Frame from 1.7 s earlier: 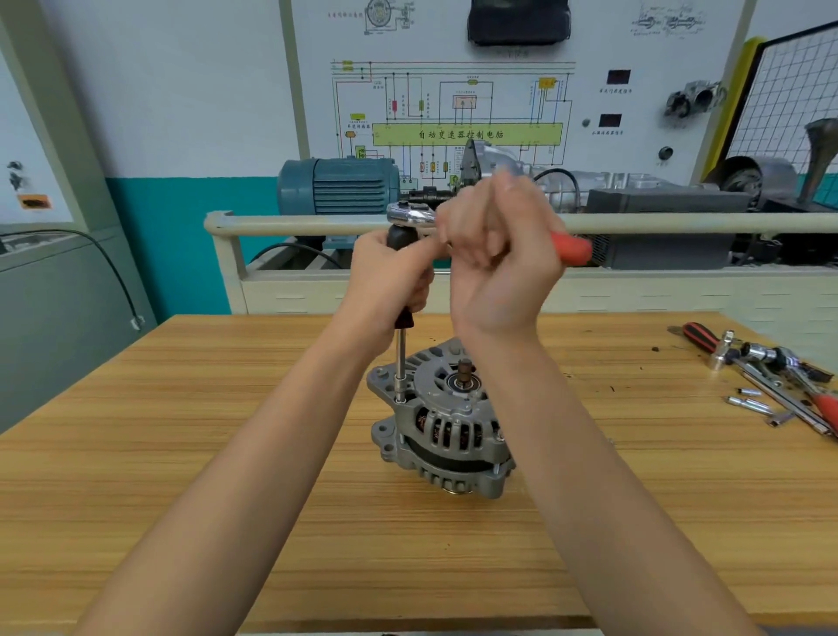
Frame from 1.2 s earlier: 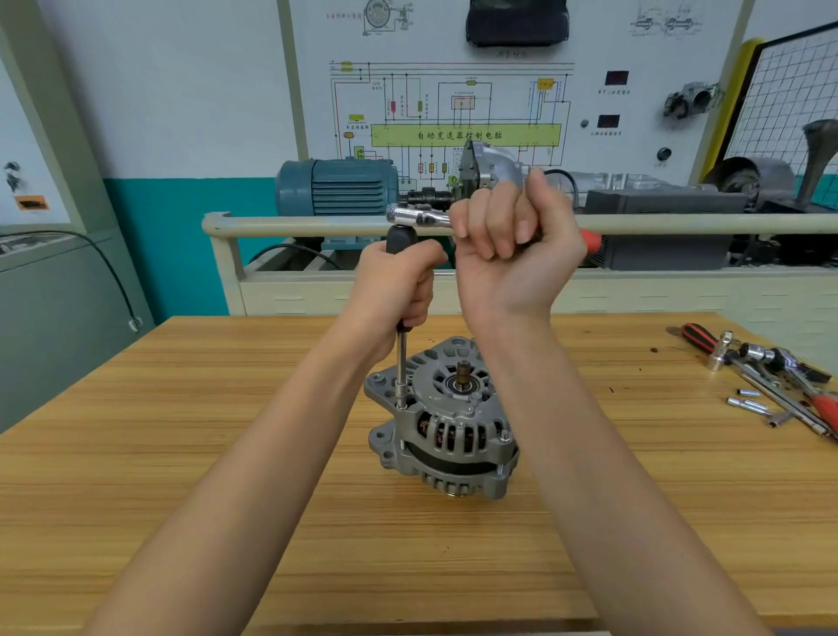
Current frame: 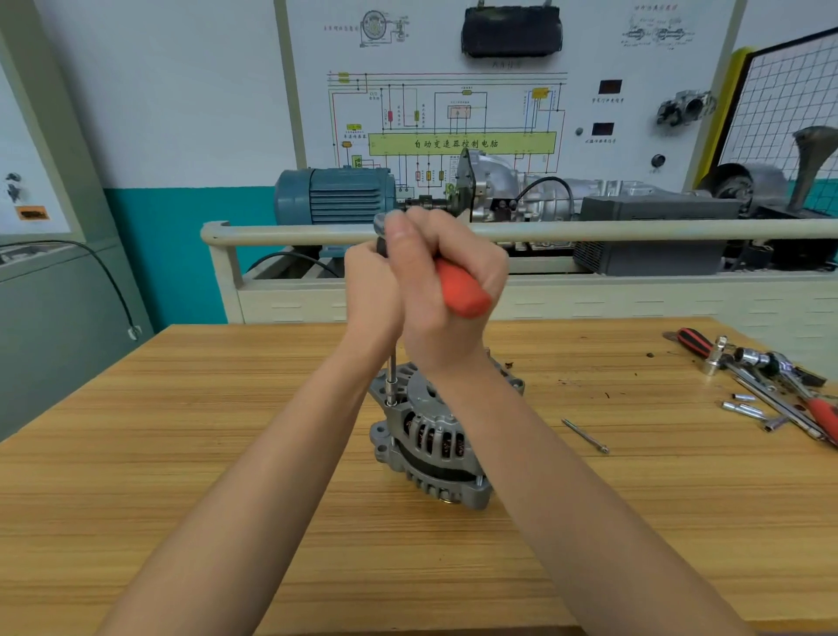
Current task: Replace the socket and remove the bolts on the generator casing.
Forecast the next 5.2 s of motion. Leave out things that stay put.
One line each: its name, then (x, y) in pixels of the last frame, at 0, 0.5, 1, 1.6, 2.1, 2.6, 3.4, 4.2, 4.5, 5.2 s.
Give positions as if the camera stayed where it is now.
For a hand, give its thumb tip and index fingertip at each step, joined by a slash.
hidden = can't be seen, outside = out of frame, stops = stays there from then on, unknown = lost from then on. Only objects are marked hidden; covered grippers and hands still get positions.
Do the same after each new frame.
left hand: (414, 236)/(450, 238) (434, 258)/(400, 270) (420, 256)/(399, 269) (418, 251)/(405, 270) (435, 264)/(399, 276) (416, 246)/(404, 267) (416, 246)/(413, 262) (441, 263)/(410, 276) (434, 261)/(404, 271) (437, 241)/(417, 258)
right hand: (376, 194)/(400, 244) (490, 187)/(505, 230) (425, 192)/(453, 242) (444, 195)/(451, 252) (482, 180)/(503, 229) (416, 202)/(423, 252) (414, 211)/(431, 260) (489, 178)/(502, 250) (454, 185)/(469, 250) (436, 203)/(443, 252)

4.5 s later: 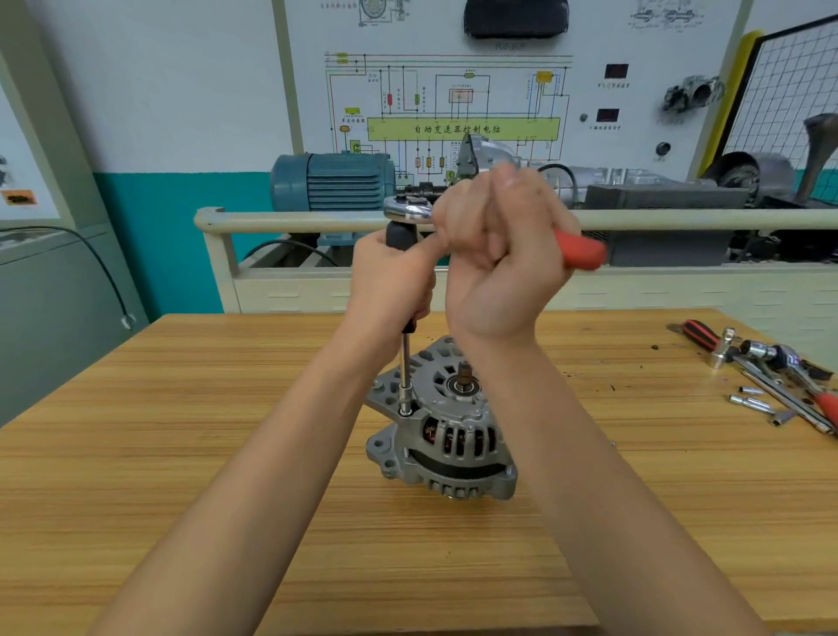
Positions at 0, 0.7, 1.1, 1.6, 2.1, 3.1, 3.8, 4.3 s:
red-handled ratchet with black socket extension: (402, 236) (401, 235) (407, 231) (406, 237) (414, 234) (417, 234) (420, 233) (406, 234)
left hand: (443, 249)/(412, 260) (448, 228)/(425, 245) (461, 260)/(425, 275) (447, 225)/(441, 261) (467, 263)/(419, 276) (464, 262)/(417, 280) (466, 265)/(425, 279) (440, 231)/(428, 256)
right hand: (473, 165)/(491, 236) (454, 184)/(462, 238) (525, 167)/(544, 223) (451, 186)/(471, 255) (530, 166)/(549, 218) (542, 167)/(564, 233) (534, 169)/(551, 223) (457, 183)/(481, 255)

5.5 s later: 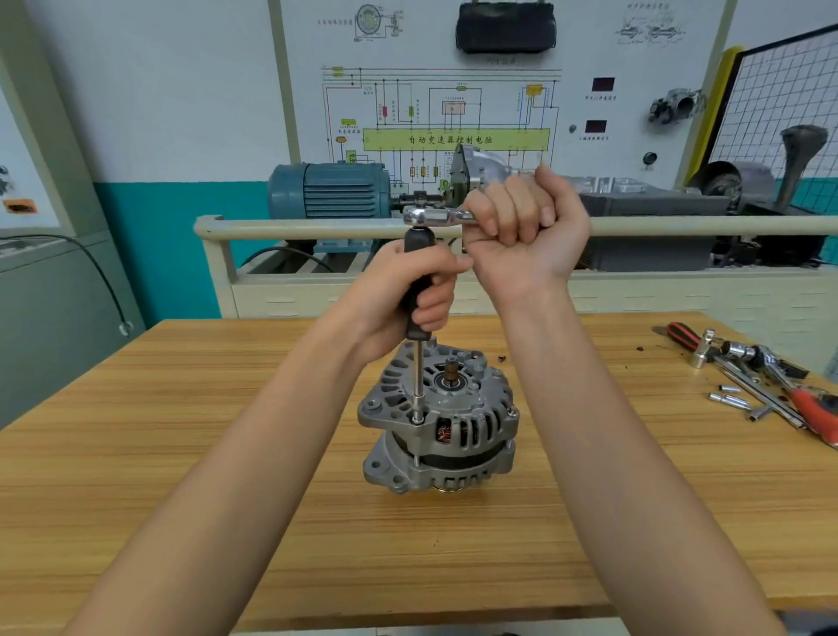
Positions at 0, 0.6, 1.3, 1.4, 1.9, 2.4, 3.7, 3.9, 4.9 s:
red-handled ratchet with black socket extension: (419, 240) (415, 244) (428, 241) (426, 241) (435, 241) (435, 242) (441, 241) (439, 241) (428, 242)
grey metal alternator: (441, 418) (444, 418) (450, 419) (450, 422) (452, 422) (457, 425) (456, 424) (458, 425) (450, 427)
long steel bolt: (418, 456) (414, 455) (426, 459) (429, 462) (434, 464) (440, 466) (437, 464) (439, 465) (430, 464)
left hand: (471, 268)/(432, 282) (449, 269)/(427, 273) (464, 238)/(452, 263) (462, 240)/(446, 265) (487, 268)/(441, 283) (482, 269)/(448, 280) (488, 267)/(444, 285) (465, 259)/(462, 252) (462, 243)/(454, 261)
right hand: (526, 169)/(550, 225) (479, 171)/(494, 244) (481, 180)/(493, 238) (480, 180)/(491, 234) (559, 172)/(580, 240) (537, 162)/(563, 238) (570, 174)/(589, 241) (485, 188)/(508, 241) (474, 194)/(485, 275)

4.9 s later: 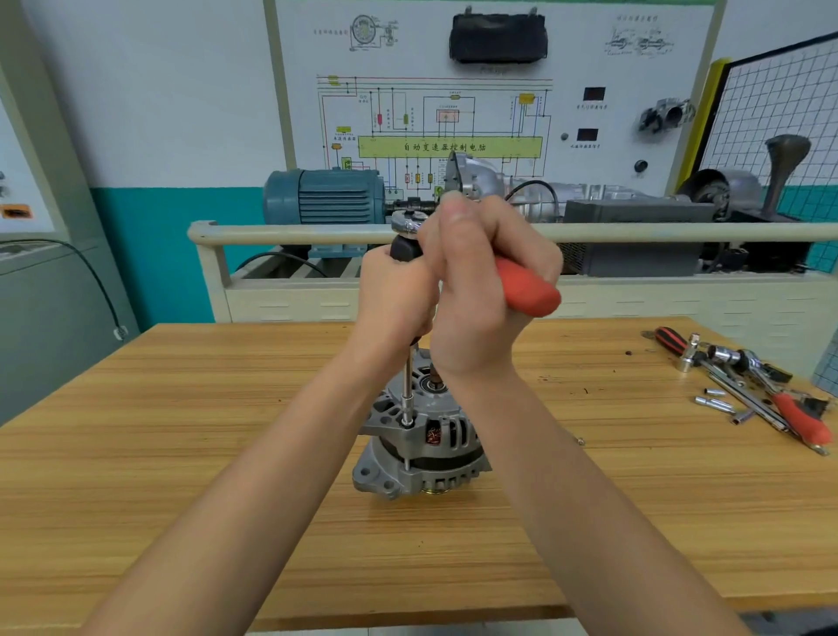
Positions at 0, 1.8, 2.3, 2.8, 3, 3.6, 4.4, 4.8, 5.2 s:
red-handled ratchet with black socket extension: (406, 248) hidden (406, 246) (400, 246) (401, 244) (388, 246) stops
long steel bolt: (407, 463) hidden (400, 459) (398, 457) (399, 457) (390, 451) (391, 450) (390, 454) hidden

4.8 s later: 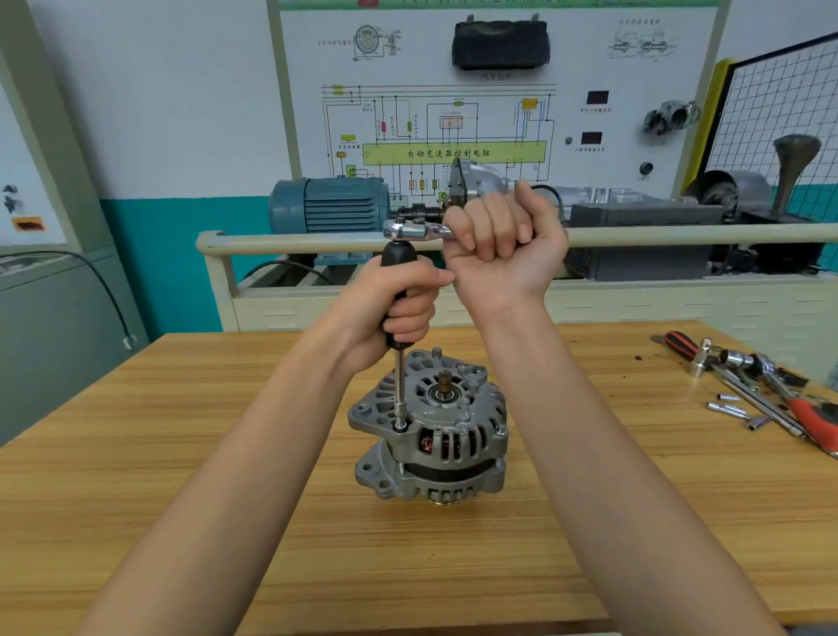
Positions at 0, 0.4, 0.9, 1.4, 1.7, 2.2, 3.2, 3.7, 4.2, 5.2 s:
red-handled ratchet with black socket extension: (399, 253) (395, 252) (390, 251) (384, 255) (389, 250) (372, 256) (382, 253) (381, 250) (372, 251) (369, 232)
grey metal alternator: (435, 428) (433, 428) (431, 429) (427, 429) (431, 427) (421, 437) (429, 427) stops

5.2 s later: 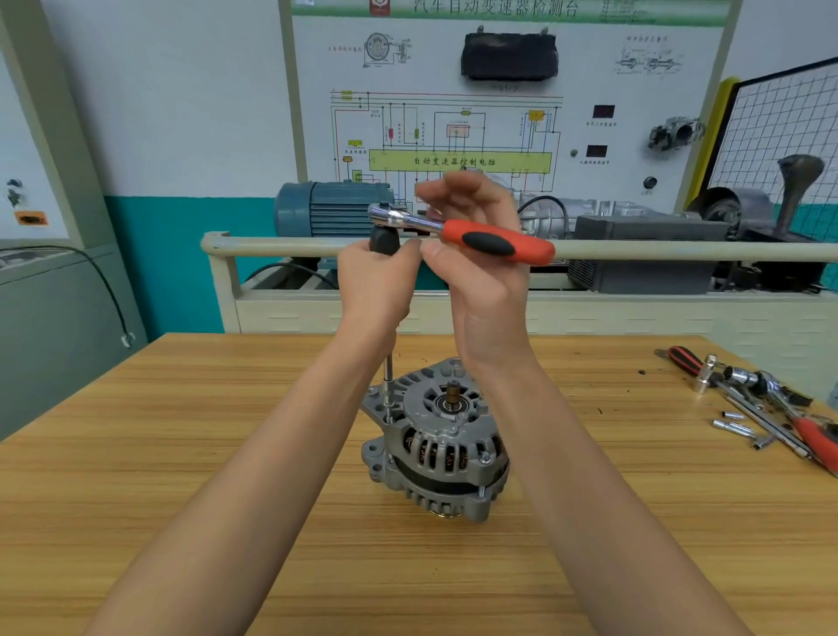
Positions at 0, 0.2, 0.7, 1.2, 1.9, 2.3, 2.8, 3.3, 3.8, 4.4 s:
red-handled ratchet with black socket extension: (385, 240) (383, 235) (369, 217) (309, 191) (386, 287) (370, 314) (373, 469) (383, 488) (369, 504) (364, 509)
long steel bolt: hidden hidden (389, 409) (461, 393) (566, 370) (561, 291) (479, 293) (498, 292) (505, 280) (587, 266)
left hand: (411, 250)/(392, 262) (414, 245)/(393, 253) (405, 228)/(385, 234) (370, 188)/(341, 208) (408, 254)/(403, 283) (386, 289)/(423, 306) (470, 339)/(473, 339) (476, 336)/(491, 346) (478, 325)/(480, 343) (465, 345)/(456, 375)
right hand: (423, 250)/(440, 193) (423, 276)/(435, 220) (371, 384)/(374, 409) (434, 328)/(420, 332) (538, 367)/(539, 356) (557, 278)/(540, 285) (476, 282)/(455, 293) (502, 273)/(482, 290) (503, 262)/(486, 280) (599, 244)/(578, 251)

